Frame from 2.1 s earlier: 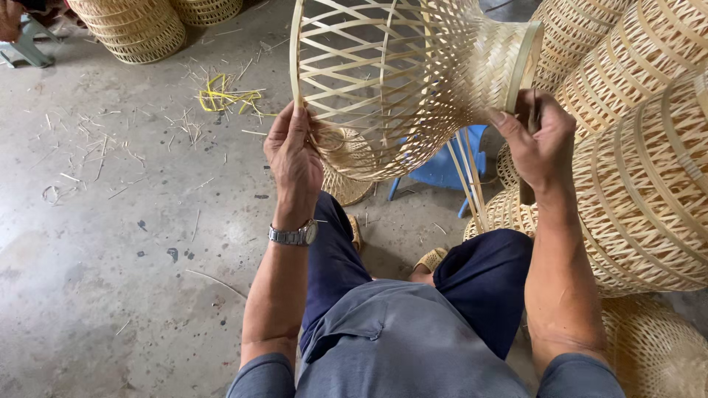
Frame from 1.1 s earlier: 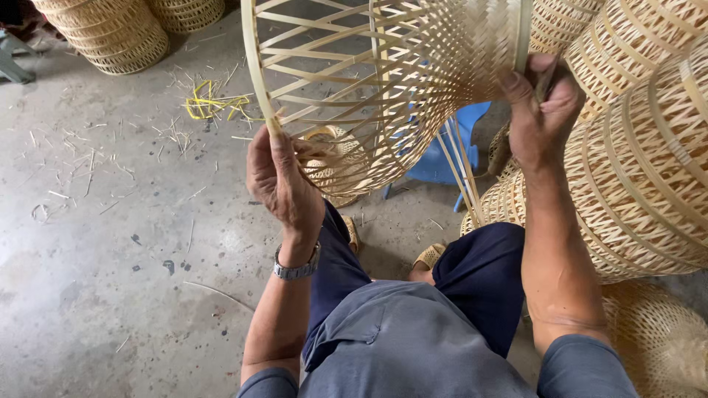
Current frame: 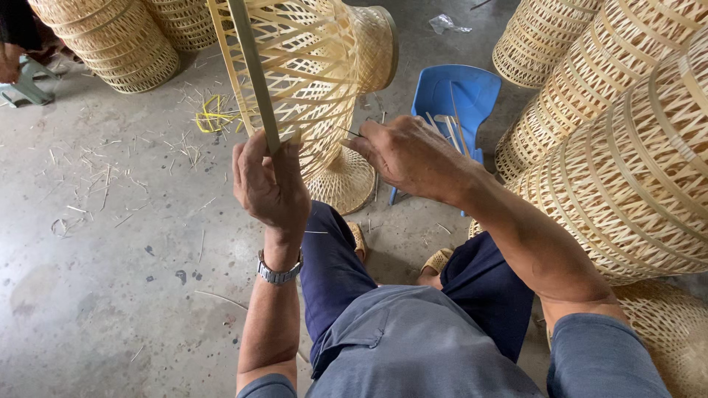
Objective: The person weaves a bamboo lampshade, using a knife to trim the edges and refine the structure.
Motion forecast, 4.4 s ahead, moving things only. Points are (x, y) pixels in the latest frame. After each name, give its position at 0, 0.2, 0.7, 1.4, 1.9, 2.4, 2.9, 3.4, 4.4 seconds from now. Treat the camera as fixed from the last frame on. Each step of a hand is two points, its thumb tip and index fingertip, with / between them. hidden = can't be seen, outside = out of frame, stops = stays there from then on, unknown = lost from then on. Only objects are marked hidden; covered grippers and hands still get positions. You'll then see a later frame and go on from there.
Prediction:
woven bamboo lampshade: (304, 72) (301, 75) (300, 70) (292, 81) (295, 93) (269, 112) (270, 112) (276, 119) (369, 135)
wooden-handled knife: (357, 135) (358, 137) (352, 140) (441, 126) (384, 121) (352, 161) (350, 181) (353, 165) (432, 285)
left hand: (292, 137)/(270, 127) (296, 141)/(275, 133) (299, 141)/(276, 136) (252, 153)/(237, 144) (329, 209)/(303, 186) (325, 219)/(305, 200) (323, 221)/(305, 205) (322, 221)/(305, 205) (257, 270)/(239, 264)
right hand: (348, 150)/(368, 153) (345, 147)/(369, 151) (341, 147)/(361, 153) (397, 91)/(402, 77) (332, 107)/(343, 106) (317, 156)/(317, 157) (318, 171)/(315, 167) (323, 163)/(321, 162) (388, 253)/(389, 260)

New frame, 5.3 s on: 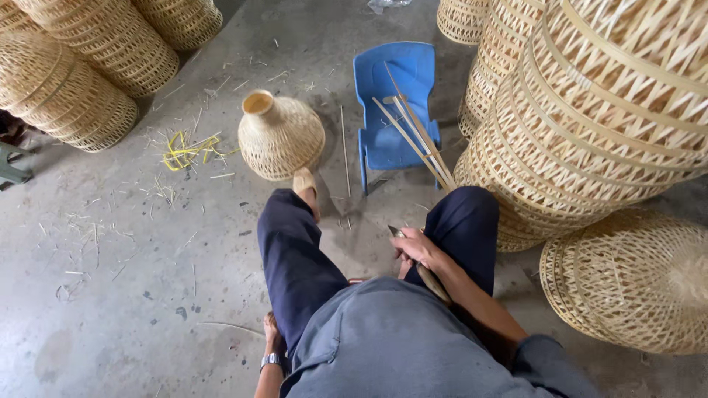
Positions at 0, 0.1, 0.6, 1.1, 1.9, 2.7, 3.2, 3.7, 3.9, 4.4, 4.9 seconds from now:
wooden-handled knife: (423, 269) (424, 264) (440, 253) (444, 220) (426, 196) (430, 189) (426, 192) (382, 150) (391, 159) (414, 176) (412, 177)
bunch of flat bamboo strips: (418, 135) (418, 135) (418, 135) (418, 135) (418, 135) (401, 146) (389, 154) (369, 140) stops
red plastic stool: (356, 281) (358, 278) (366, 281) (356, 281) (331, 246) stops
left hand: (289, 278)/(295, 273) (288, 281)/(296, 271) (305, 295)/(318, 296) (295, 254)/(301, 259) (278, 201)/(276, 206) (323, 158)/(321, 144) (332, 161)/(331, 144) stops
right hand: (392, 238)/(394, 244) (394, 237)/(396, 242) (407, 213)/(408, 217) (421, 175)/(419, 179) (403, 162)/(402, 165) (396, 176)/(426, 156) (402, 169)/(407, 169) (355, 142)/(355, 135) (360, 145)/(363, 130) (394, 164)/(395, 163) (401, 149)/(412, 153)

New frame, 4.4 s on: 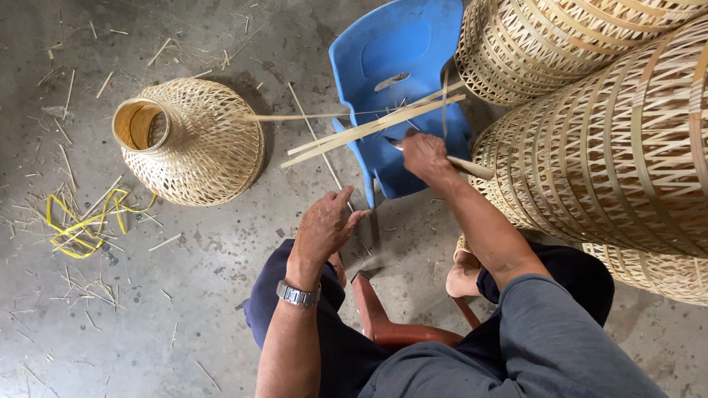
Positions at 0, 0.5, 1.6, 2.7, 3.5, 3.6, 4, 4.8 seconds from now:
wooden-handled knife: (445, 159) (447, 166) (391, 218) (436, 160) (465, 238) (470, 274) (442, 241) (449, 231)
thin bamboo stick: (319, 144) (319, 144) (319, 144) (319, 144) (319, 144) (319, 144) (322, 131) (344, 174)
left hand: (363, 215)/(350, 187) (364, 216)/(351, 190) (360, 215)/(349, 187) (367, 215)/(355, 190) (355, 237)/(352, 235) (346, 217)/(344, 217) (342, 178)/(326, 179) (335, 185)/(332, 189)
right hand: (413, 149)/(412, 144) (423, 130)/(436, 129) (359, 187)/(363, 180) (399, 152)/(397, 143) (425, 209)/(422, 207) (432, 238)/(424, 237) (434, 252)/(424, 256) (439, 239)/(431, 243)

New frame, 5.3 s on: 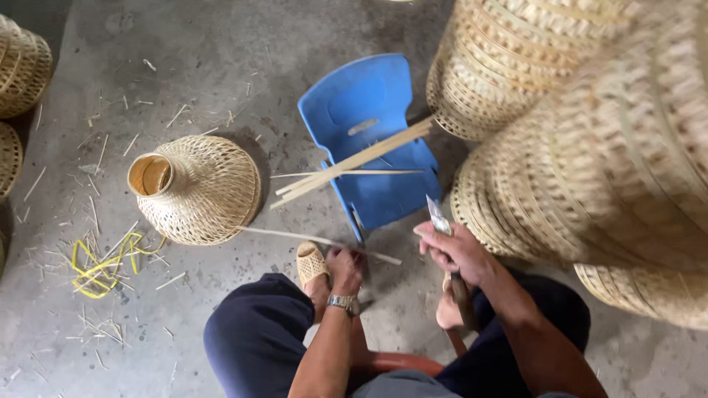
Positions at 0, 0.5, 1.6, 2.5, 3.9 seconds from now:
wooden-handled knife: (451, 260) (489, 386) (562, 369) (646, 299) (655, 329)
woven bamboo lampshade: (647, 293) (647, 293) (647, 293) (679, 251) (613, 316)
short stack of bamboo lampshades: hidden (583, 258) (583, 258) (583, 258) (570, 356)
left hand: (347, 243)/(347, 245) (384, 224)/(383, 217) (402, 336)/(404, 319) (417, 349)/(414, 333) (413, 323)/(405, 310)
right hand: (428, 234)/(418, 235) (459, 324)/(451, 339) (556, 312)/(534, 304) (630, 291)/(643, 295) (630, 300)/(629, 299)

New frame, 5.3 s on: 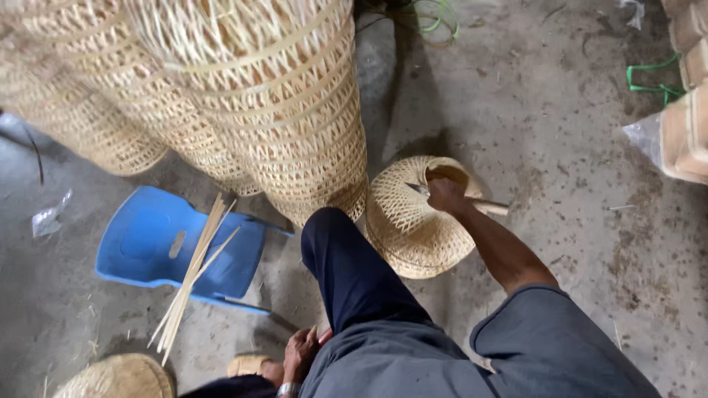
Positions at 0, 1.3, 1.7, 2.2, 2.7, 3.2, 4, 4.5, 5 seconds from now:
wooden-handled knife: (462, 200) (488, 209) (541, 171) (440, 195) (229, 243) (226, 262) (285, 303) (255, 245) (258, 234)
woven bamboo lampshade: (425, 212) (439, 219) (476, 193) (412, 206) (111, 345) (108, 343) outside (103, 387) (127, 376)
short stack of bamboo lampshades: (418, 260) outside stops
left hand: (314, 325)/(315, 331) (330, 330)/(319, 326) (325, 322)/(323, 325) (261, 305)/(274, 290) outside outside outside outside outside
right hand: (435, 201)/(436, 201) (450, 191)/(455, 189) (486, 156)/(501, 152) (516, 167)/(535, 142) (208, 262)/(205, 252) (200, 272)/(238, 264) (256, 328)/(264, 320) (224, 267)/(224, 248) (233, 259)/(235, 246)

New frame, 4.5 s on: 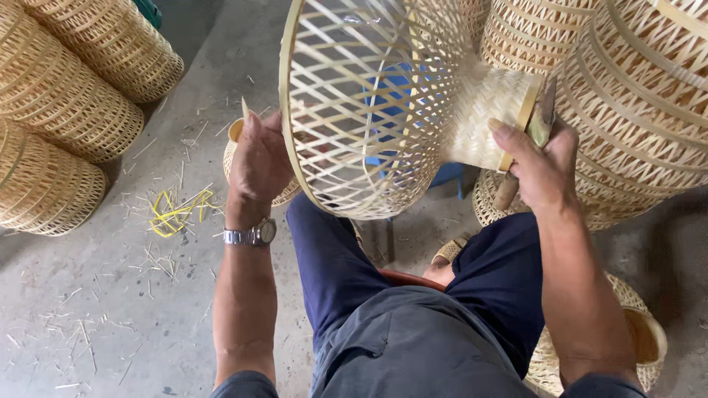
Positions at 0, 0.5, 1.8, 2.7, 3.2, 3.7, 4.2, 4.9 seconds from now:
wooden-handled knife: (531, 138) (526, 137) (438, 144) (394, 148) (367, 152) (381, 139) (437, 190) (444, 194)
woven bamboo lampshade: (398, 105) (390, 118) (401, 88) (388, 80) (402, 77) (400, 80) (394, 74) (362, 66)
left hand: (250, 115)/(299, 109) (260, 131)/(333, 119) (323, 138)/(331, 120) (312, 143)/(319, 123) (316, 145)/(323, 126) (313, 138)/(324, 125) (311, 142)/(321, 128) (324, 136)/(328, 113)
right hand: (501, 127)/(503, 119) (494, 132)/(495, 128) (441, 159)/(436, 120) (367, 168)/(367, 112) (352, 167)/(351, 123) (355, 162)/(356, 115) (359, 174)/(362, 108) (365, 161)/(341, 121)

